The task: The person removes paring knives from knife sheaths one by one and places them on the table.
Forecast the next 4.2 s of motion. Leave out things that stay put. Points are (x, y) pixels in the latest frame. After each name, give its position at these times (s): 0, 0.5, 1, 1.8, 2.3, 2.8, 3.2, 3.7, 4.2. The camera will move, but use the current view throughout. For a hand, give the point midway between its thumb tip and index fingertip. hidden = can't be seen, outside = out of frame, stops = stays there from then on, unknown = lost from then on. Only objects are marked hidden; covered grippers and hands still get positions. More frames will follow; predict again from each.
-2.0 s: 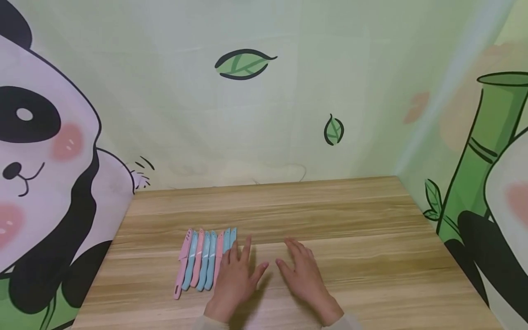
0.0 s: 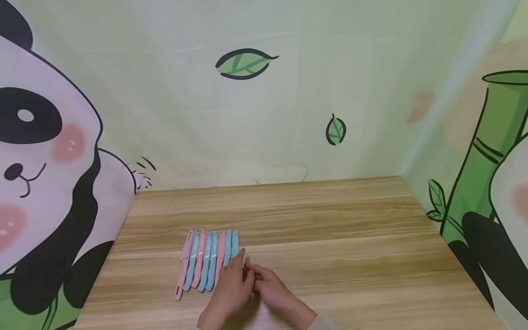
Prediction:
blue-handled paring knife: (235, 255) (238, 254) (242, 260) (241, 263) (245, 264) (251, 265) (258, 265) (266, 267) (275, 269)
blue knife sheath: (236, 242) (239, 241) (241, 242) (240, 244) (244, 243) (250, 241) (255, 239) (264, 239) (273, 240)
left hand: (247, 251) (247, 250) (244, 248) (240, 251) (242, 251) (248, 254) (256, 255) (263, 258) (270, 259)
right hand: (245, 265) (244, 264) (247, 266) (248, 264) (251, 262) (257, 261) (261, 259) (266, 259) (272, 258)

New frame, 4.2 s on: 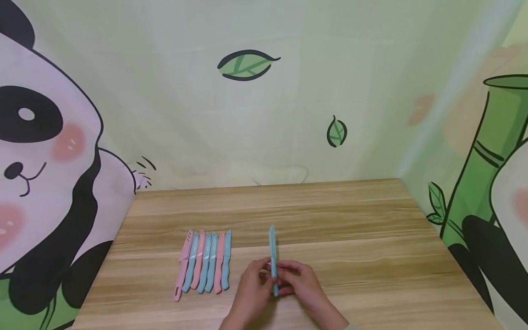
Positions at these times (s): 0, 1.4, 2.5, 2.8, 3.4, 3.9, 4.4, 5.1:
blue-handled paring knife: (275, 270) (289, 273) (291, 274) (290, 274) (290, 277) (290, 279) stops
blue knife sheath: (273, 241) (289, 244) (290, 244) (289, 244) (289, 246) stops
left hand: (270, 260) (285, 264) (287, 265) (286, 265) (286, 268) (285, 271) (285, 273) (287, 277)
right hand: (272, 259) (285, 264) (286, 263) (286, 263) (287, 253) (287, 246) stops

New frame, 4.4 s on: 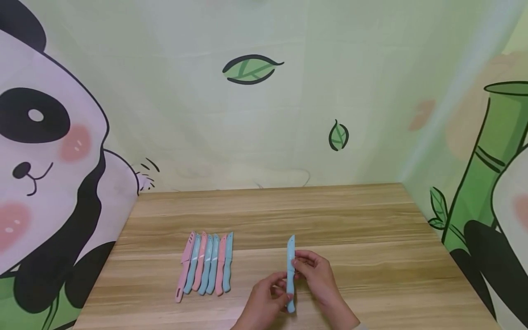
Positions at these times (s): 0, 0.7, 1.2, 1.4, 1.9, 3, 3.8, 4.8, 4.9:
blue-handled paring knife: (290, 284) (292, 286) (292, 285) (292, 284) (292, 283) (293, 283) (293, 284) (295, 279) (298, 276)
blue knife sheath: (291, 251) (292, 252) (292, 250) (291, 248) (291, 245) (292, 235) (295, 228) (300, 227) (303, 227)
right hand: (287, 250) (289, 251) (288, 248) (287, 247) (287, 242) (288, 233) (290, 227) (296, 226) (298, 225)

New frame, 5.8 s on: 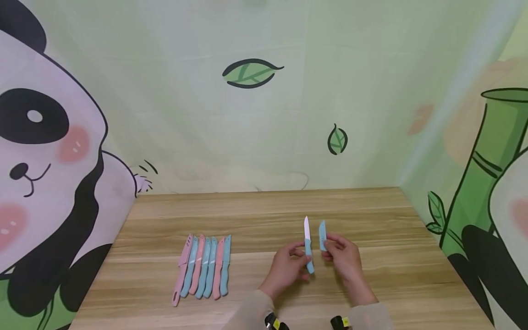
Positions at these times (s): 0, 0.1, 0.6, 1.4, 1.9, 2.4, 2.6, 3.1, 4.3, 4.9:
blue-handled paring knife: (309, 246) (309, 245) (310, 237) (318, 229) stops
left hand: (303, 243) (304, 242) (306, 237) (313, 231) (313, 231) (313, 231) (312, 231) (311, 230) (292, 246) (258, 258)
right hand: (317, 233) (318, 234) (322, 238) (322, 235) (322, 232) (322, 231) (322, 232) (322, 231) (299, 248) (273, 254)

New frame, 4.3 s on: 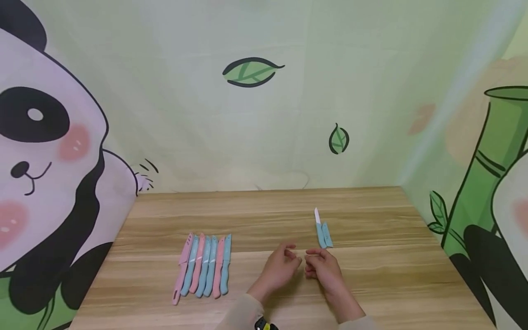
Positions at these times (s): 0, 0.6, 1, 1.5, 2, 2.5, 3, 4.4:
blue paring knife with sheath: (226, 265) (226, 265) (226, 265) (226, 265) (228, 263) (228, 264) (231, 264) (237, 264)
left hand: (292, 245) (259, 257) (237, 260) (231, 264) stops
right hand: (300, 247) (274, 254) (257, 259) (242, 266) (236, 270) (236, 270) (240, 270) (247, 266)

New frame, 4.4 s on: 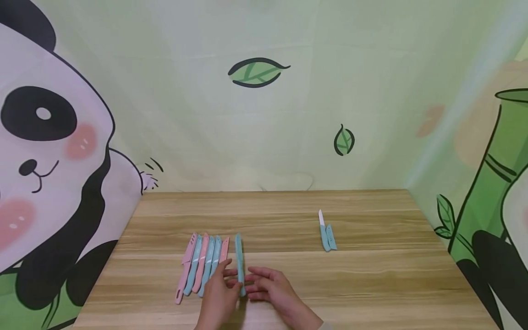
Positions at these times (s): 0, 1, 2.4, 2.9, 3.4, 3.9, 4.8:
blue paring knife with sheath: (240, 265) (255, 263) (287, 262) (291, 263) stops
left hand: (236, 263) (253, 265) (283, 264) (287, 265) stops
right hand: (250, 267) (257, 264) (283, 263) (287, 264) stops

